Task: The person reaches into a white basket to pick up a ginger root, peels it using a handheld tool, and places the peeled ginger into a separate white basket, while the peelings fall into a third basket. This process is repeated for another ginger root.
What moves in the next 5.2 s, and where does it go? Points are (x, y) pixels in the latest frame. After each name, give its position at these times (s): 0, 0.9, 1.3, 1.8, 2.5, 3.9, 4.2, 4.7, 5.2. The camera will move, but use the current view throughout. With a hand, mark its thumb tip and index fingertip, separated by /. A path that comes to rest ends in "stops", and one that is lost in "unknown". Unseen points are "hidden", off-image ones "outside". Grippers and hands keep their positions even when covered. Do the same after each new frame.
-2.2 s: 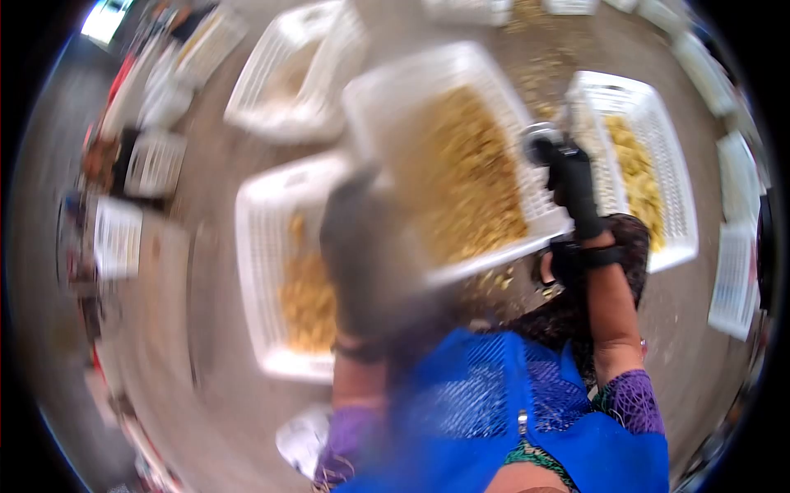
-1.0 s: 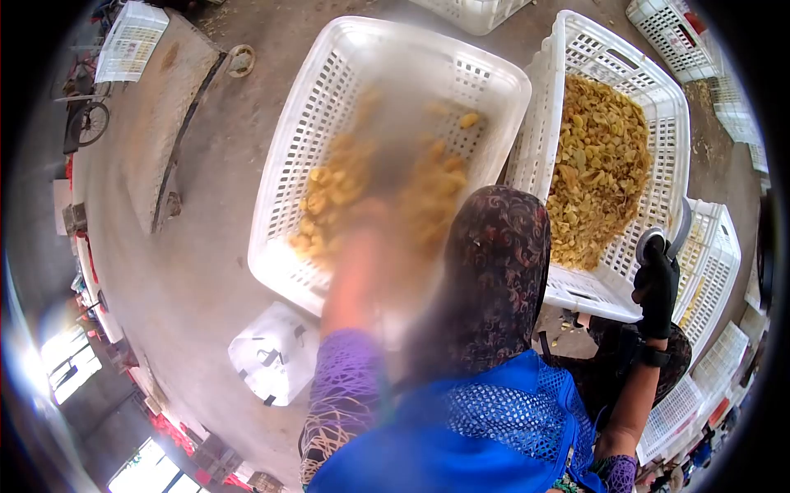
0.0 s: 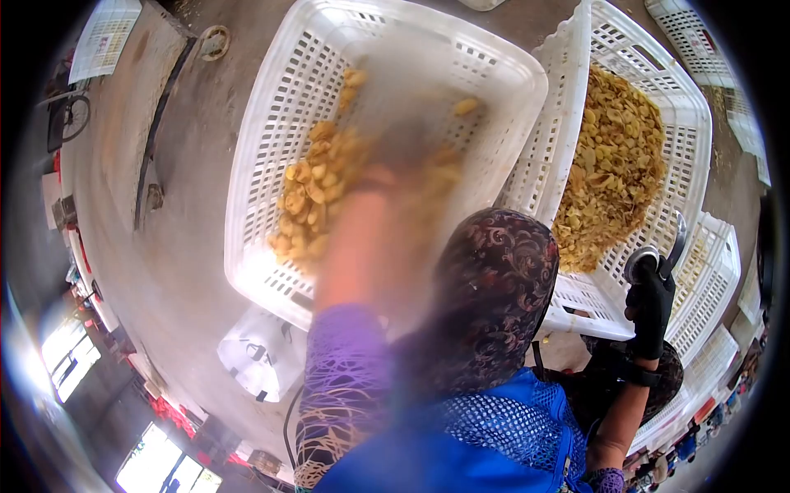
metal peeler with curved blade: (658, 260) (662, 262) (666, 270) (712, 325) (721, 349) (714, 343) (711, 333) (732, 319) (699, 310)
ginger root: hidden hidden (386, 171) (664, 315) (675, 321) (686, 359) (668, 324) (686, 311) (672, 291)
left hand: (422, 136)/(422, 128) (448, 175)/(445, 170) (385, 173)/(387, 158) (592, 380)/(613, 346) (650, 330)/(656, 317) (666, 381)/(678, 357) (648, 343)/(653, 335) (667, 341)/(674, 311) (650, 323)/(672, 296)
right hand: (644, 264)/(643, 263) (652, 260)/(648, 268) (657, 267)/(654, 274) (695, 332)/(691, 330) (715, 347)/(707, 346) (705, 346)/(709, 334) (709, 334)/(704, 327) (712, 314)/(719, 304) (705, 301)/(705, 288)

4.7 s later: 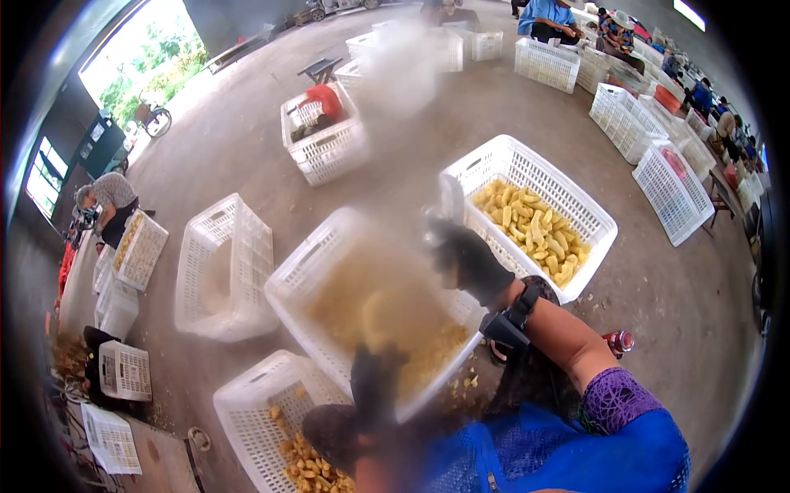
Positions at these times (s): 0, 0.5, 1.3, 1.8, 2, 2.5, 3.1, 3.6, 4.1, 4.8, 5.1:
metal peeler with curved blade: (444, 219) (422, 282) (397, 289) (415, 265) (411, 274) (398, 296) (405, 292) (398, 313) (402, 300) (415, 299) (447, 275)
ginger root: (380, 327) (393, 321) (399, 338) (364, 324) (364, 327) (369, 334) (374, 338) (381, 338) (403, 344) (398, 343) (402, 355)
left hand: (399, 347)/(381, 337) (422, 340)/(399, 320) (409, 347)/(408, 342) (385, 343)/(388, 348) (376, 342)/(388, 345) (394, 346)/(393, 337) (384, 356)/(387, 357) (390, 355)/(392, 355) (404, 355)/(409, 355) (401, 356)/(404, 349) (403, 368)/(401, 356)
right hand: (426, 264)/(419, 254) (404, 283)/(403, 278) (397, 290)/(392, 273) (405, 283)/(408, 285) (404, 288)/(409, 292) (399, 298)/(396, 295) (410, 292)/(406, 289) (398, 306)/(399, 297) (402, 298)/(405, 302) (418, 292)/(408, 296) (440, 296)/(436, 295)

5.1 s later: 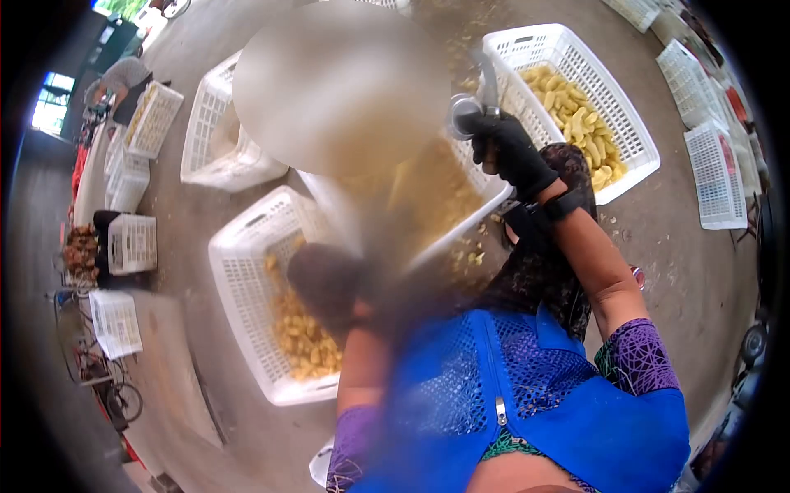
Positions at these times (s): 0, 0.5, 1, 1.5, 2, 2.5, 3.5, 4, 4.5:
metal peeler with curved blade: (476, 108) (418, 155) (419, 162) (427, 175) (445, 129) (453, 114) (446, 122) (450, 124) (436, 141)
ginger root: (407, 191) (399, 193) (397, 185) (395, 177) (394, 169) (410, 175) (421, 182) (404, 170) (403, 178)
left hand: (406, 206)/(407, 193) (422, 197)/(418, 182) (412, 221)/(409, 213) (422, 207)/(419, 205) (389, 195)/(399, 183) (408, 196)/(412, 190) (410, 204)/(407, 193) (400, 196)/(406, 191) (390, 201)/(402, 197)
right hand: (464, 129)/(460, 128) (419, 155)/(415, 156) (420, 163)/(414, 164) (435, 164)/(430, 160) (438, 131)/(443, 137) (443, 123)/(443, 123) (440, 123)/(442, 134) (441, 127)/(442, 130) (430, 142)/(429, 138)

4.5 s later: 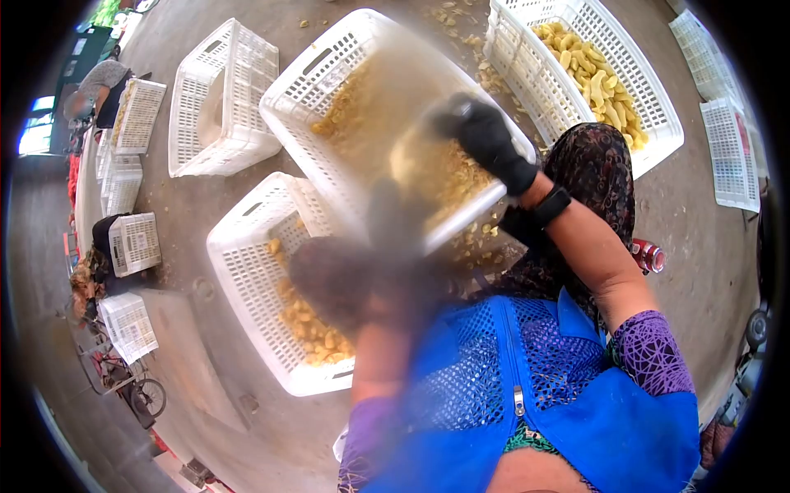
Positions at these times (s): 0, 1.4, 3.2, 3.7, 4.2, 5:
metal peeler with curved blade: (448, 116) (462, 97) (450, 125) (458, 106) (458, 96) (441, 128)
ginger root: (410, 160) (420, 157) (392, 168) (398, 172) (425, 179) (433, 182)
left hand: (397, 189)/(411, 181) (432, 192)/(431, 179) (428, 193)/(423, 172) (433, 195)/(427, 174) (435, 208)/(430, 186) (436, 206)/(435, 187)
right hand: (441, 117)/(439, 112) (449, 109)/(448, 109) (439, 154)/(433, 150) (448, 119)/(445, 119) (445, 100)/(446, 101) (439, 132)/(440, 126)

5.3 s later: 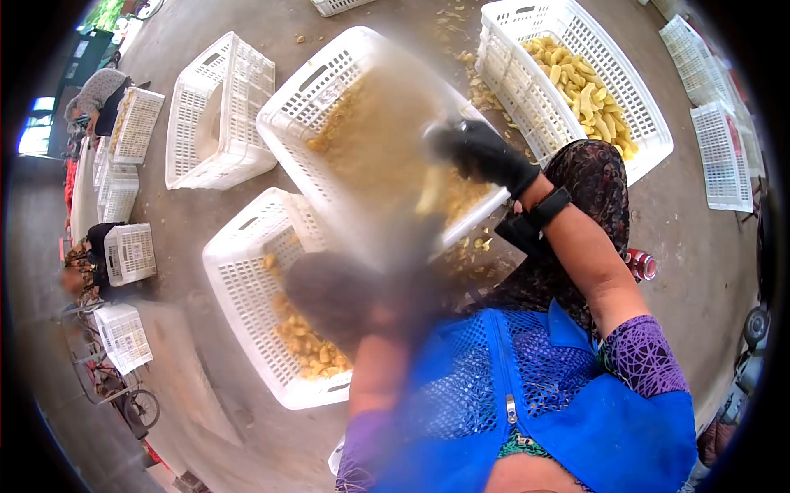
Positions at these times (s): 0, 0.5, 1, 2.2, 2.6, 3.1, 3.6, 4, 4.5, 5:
metal peeler with curved blade: (444, 131) (456, 117) (454, 120) (452, 125) (458, 122) (444, 153) (440, 142) (439, 145) (462, 137) (463, 123)
ginger root: (430, 195) (424, 186) (420, 191) (439, 203) (424, 192) (435, 204) (433, 201) (454, 201) (433, 211) (411, 187)
left hand: (440, 220)/(436, 196) (462, 233)/(454, 200) (447, 237)/(440, 204) (464, 249)/(459, 212) (444, 248)/(442, 217) (435, 231)/(432, 218) (439, 220)/(441, 222) (459, 219)/(462, 213) (439, 232)/(437, 217) (418, 212)/(414, 202)
right hand: (444, 138)/(440, 139) (448, 126)/(447, 131) (448, 122)/(448, 123) (438, 140)/(440, 147) (446, 136)/(450, 140) (437, 150)/(437, 147) (445, 146)/(443, 149) (442, 146)/(443, 166) (463, 146)/(466, 165) (455, 135)/(450, 135)

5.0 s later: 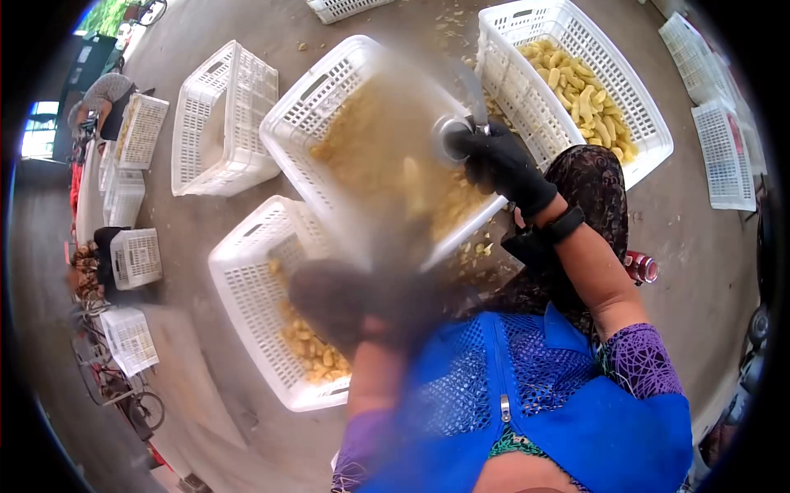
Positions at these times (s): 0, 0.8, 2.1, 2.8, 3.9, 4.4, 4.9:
metal peeler with curved blade: (464, 129) (438, 164) (453, 150) (432, 178) (449, 148) (458, 130) (436, 186)
ginger root: (413, 191) (428, 210) (397, 203) (412, 211) (425, 200) (427, 195) (401, 194)
left hand: (420, 215)/(417, 205) (433, 225)/(425, 211) (417, 247)/(400, 225) (432, 231)/(416, 198) (420, 203)/(417, 191) (446, 244)/(441, 216) (426, 245)/(417, 219)
right hand: (455, 140)/(452, 140) (435, 164)/(432, 150) (455, 149)/(465, 144) (438, 174)/(448, 167) (438, 160)/(440, 155) (446, 144)/(452, 151) (457, 178)/(455, 172)

